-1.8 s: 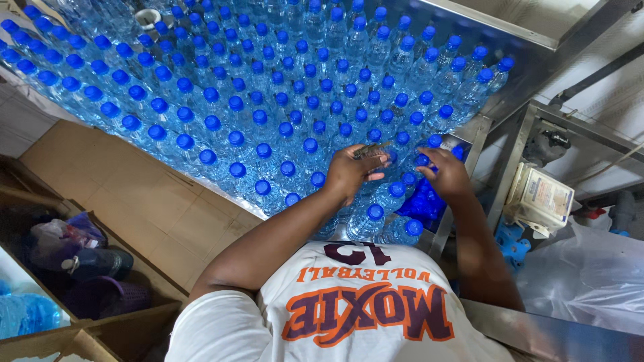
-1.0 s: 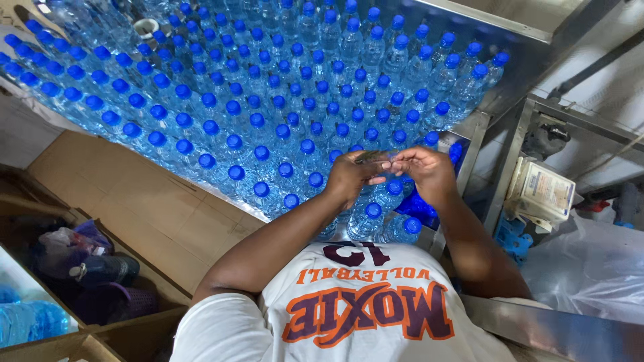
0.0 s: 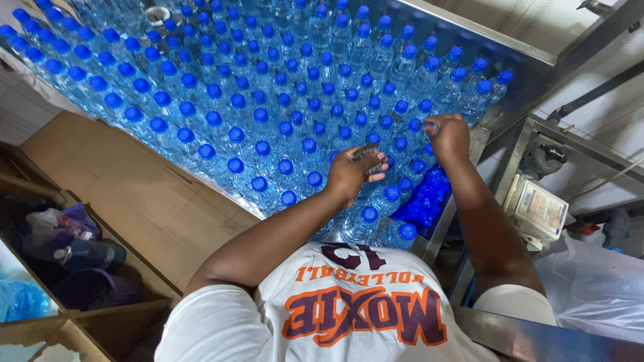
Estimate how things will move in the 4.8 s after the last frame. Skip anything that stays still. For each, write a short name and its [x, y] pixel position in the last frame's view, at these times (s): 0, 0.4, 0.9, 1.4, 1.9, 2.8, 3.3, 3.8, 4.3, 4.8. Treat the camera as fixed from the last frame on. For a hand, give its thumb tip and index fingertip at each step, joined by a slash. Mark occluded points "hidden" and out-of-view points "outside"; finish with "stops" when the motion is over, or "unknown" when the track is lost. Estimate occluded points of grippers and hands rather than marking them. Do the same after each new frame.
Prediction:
stack of clear plastic cap seals: [366, 154] [368, 154] [363, 152] [367, 153] [360, 151] [354, 146] [350, 141] stops
clear plastic cap seal: hidden hidden hidden [381, 150] [380, 151] [402, 101] hidden hidden hidden hidden
left hand: [381, 155]/[380, 153] [387, 156]/[383, 155] [378, 150]/[377, 149] [381, 149]/[379, 150] [373, 153]/[375, 152] [367, 142]/[367, 141] [361, 140]/[362, 137] [362, 138]/[361, 136] [363, 141]/[362, 138] [366, 143]/[361, 141]
right hand: [424, 129]/[424, 121] [412, 129]/[408, 122] [403, 132]/[401, 119] [381, 159]/[384, 139] [391, 155]/[390, 147] [396, 104]/[398, 94] [394, 120]/[397, 99] [395, 114]/[393, 94] [411, 115]/[397, 109] [370, 147]/[369, 136]

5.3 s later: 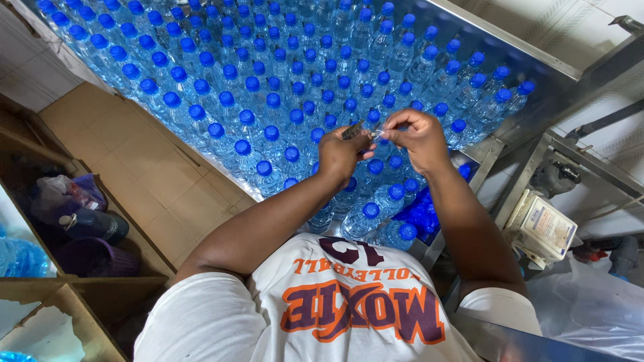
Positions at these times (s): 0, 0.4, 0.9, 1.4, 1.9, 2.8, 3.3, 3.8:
stack of clear plastic cap seals: [352, 132] [354, 135] [357, 135] [352, 135] [352, 136] [355, 138] [354, 141] [362, 149]
clear plastic cap seal: [376, 133] [430, 103] [441, 105] hidden hidden hidden hidden hidden
clear plastic cap seal: hidden hidden hidden hidden hidden hidden [375, 143] [382, 157]
left hand: [370, 138]/[369, 136] [370, 141]/[371, 138] [377, 141]/[376, 137] [370, 141]/[369, 137] [371, 141]/[370, 137] [373, 142]/[372, 137] [372, 145]/[373, 141] [377, 153]/[379, 150]
right hand: [381, 133]/[388, 127] [427, 109]/[431, 99] [440, 106]/[442, 98] [452, 124]/[436, 97] [437, 117]/[429, 96] [395, 137]/[391, 116] [380, 146]/[383, 138] [397, 163]/[385, 155]

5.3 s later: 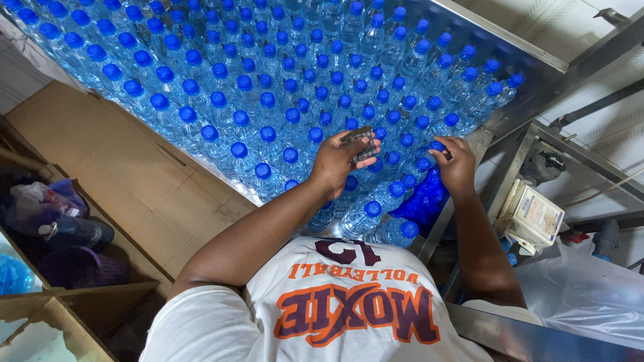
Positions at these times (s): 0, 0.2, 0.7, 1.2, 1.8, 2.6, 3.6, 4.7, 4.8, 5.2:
stack of clear plastic cap seals: [358, 141] [359, 140] [371, 146] [369, 146] [364, 143] [354, 144] [332, 128] [273, 170] [283, 172] [324, 192]
clear plastic cap seal: hidden hidden [394, 147] [393, 151] [458, 122] hidden hidden hidden hidden hidden
water bottle with blue cap: [396, 232] [396, 232] [396, 232] [396, 232] [396, 232] [396, 232] [396, 232] [340, 235] [336, 230] [335, 229]
left hand: [368, 139]/[370, 133] [367, 138]/[371, 133] [389, 152]/[384, 145] [384, 151]/[381, 150] [377, 144]/[376, 138] [366, 144]/[366, 137] [339, 128]/[350, 124] [285, 177]/[293, 171] [298, 186]/[304, 178] [334, 206]/[338, 197]
right hand: [428, 150]/[435, 135] [428, 154]/[444, 130] [401, 161]/[404, 139] [401, 152]/[405, 143] [457, 124]/[461, 117] [451, 130]/[453, 110] outside [320, 232]/[348, 238] [313, 228]/[343, 235] [327, 222]/[355, 206]

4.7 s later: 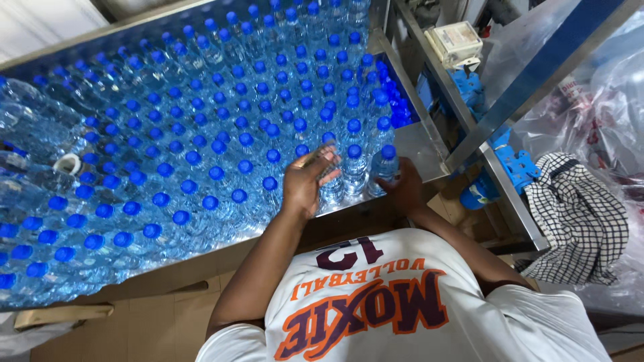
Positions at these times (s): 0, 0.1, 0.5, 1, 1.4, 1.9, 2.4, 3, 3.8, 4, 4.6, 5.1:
stack of clear plastic cap seals: [317, 160] [324, 155] [357, 142] [348, 137] [350, 136] [337, 134] [328, 130] [324, 130] [338, 124] [339, 125] [341, 128] [331, 132]
clear plastic cap seal: hidden hidden [378, 140] [373, 134] [373, 127] [385, 95] hidden hidden hidden hidden hidden hidden
clear plastic cap seal: hidden hidden hidden hidden hidden hidden hidden hidden [359, 122] [366, 120] [390, 119] hidden
left hand: [331, 153]/[328, 148] [343, 150]/[338, 145] [374, 140]/[367, 135] [367, 130]/[362, 130] [366, 132]/[362, 129] [353, 123]/[348, 122] [344, 124]/[337, 124] [339, 126]/[334, 124] [361, 125]/[354, 119] [359, 125]/[358, 119] [356, 120]/[355, 122] [342, 127]/[346, 123]
right hand: [373, 177]/[392, 162] [370, 176]/[389, 161] [382, 151]/[383, 126] [375, 134]/[379, 126] [389, 128]/[374, 126] [389, 99]/[386, 92] [392, 104]/[372, 96] [373, 112]/[369, 93] [364, 123]/[364, 115] [371, 118]/[373, 109] [397, 120]/[391, 114] [379, 134]/[372, 126]

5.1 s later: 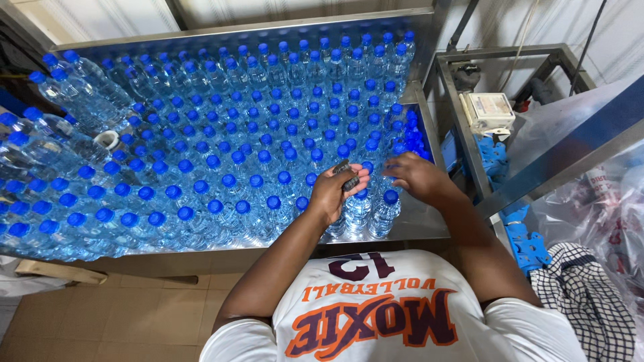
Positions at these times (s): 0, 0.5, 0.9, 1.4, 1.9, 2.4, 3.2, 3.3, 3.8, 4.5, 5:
stack of clear plastic cap seals: [344, 172] [344, 175] [354, 180] [355, 184] [349, 178] [344, 180] [350, 179] [351, 181] [342, 184] [337, 192] [320, 179]
clear plastic cap seal: hidden hidden [370, 184] [377, 191] [398, 195] [395, 197] hidden hidden hidden hidden hidden
left hand: [355, 170]/[360, 167] [352, 175]/[358, 169] [372, 186]/[370, 181] [374, 192]/[373, 190] [362, 177]/[363, 175] [355, 171]/[356, 174] [356, 183]/[363, 173] [359, 183]/[363, 176] [359, 188]/[356, 183] [353, 194]/[350, 190] [335, 179]/[332, 176]
right hand: [390, 184]/[386, 175] [390, 192]/[387, 166] [372, 186]/[375, 178] [380, 195]/[381, 188] [402, 201]/[401, 192] [401, 197]/[397, 192] [386, 212]/[383, 197] [381, 212]/[383, 187] [367, 184]/[366, 177] [365, 190]/[364, 181] [376, 190]/[376, 184]

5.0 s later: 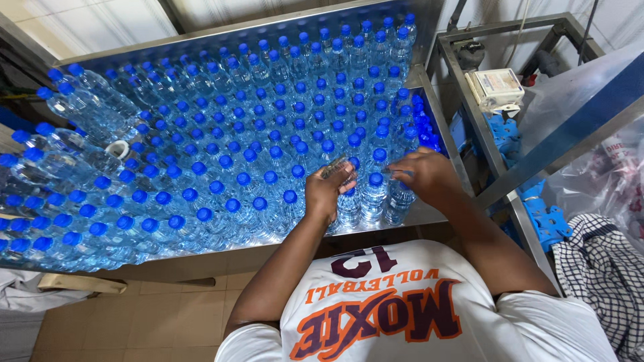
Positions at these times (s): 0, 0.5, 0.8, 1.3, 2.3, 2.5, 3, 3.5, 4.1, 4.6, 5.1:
clear plastic cap seal: hidden hidden hidden [360, 169] [377, 149] [379, 151] [378, 148] hidden hidden hidden hidden
clear plastic cap seal: hidden hidden hidden hidden hidden hidden hidden hidden [358, 168] [359, 172] [388, 126]
right hand: [391, 176]/[390, 170] [371, 183]/[363, 170] [373, 192]/[370, 180] [368, 177]/[363, 163] [384, 153]/[380, 144] [385, 153]/[381, 150] [377, 153]/[374, 148] [379, 167]/[372, 159] [361, 169]/[360, 162] [366, 174]/[363, 165] [393, 131]/[391, 123]

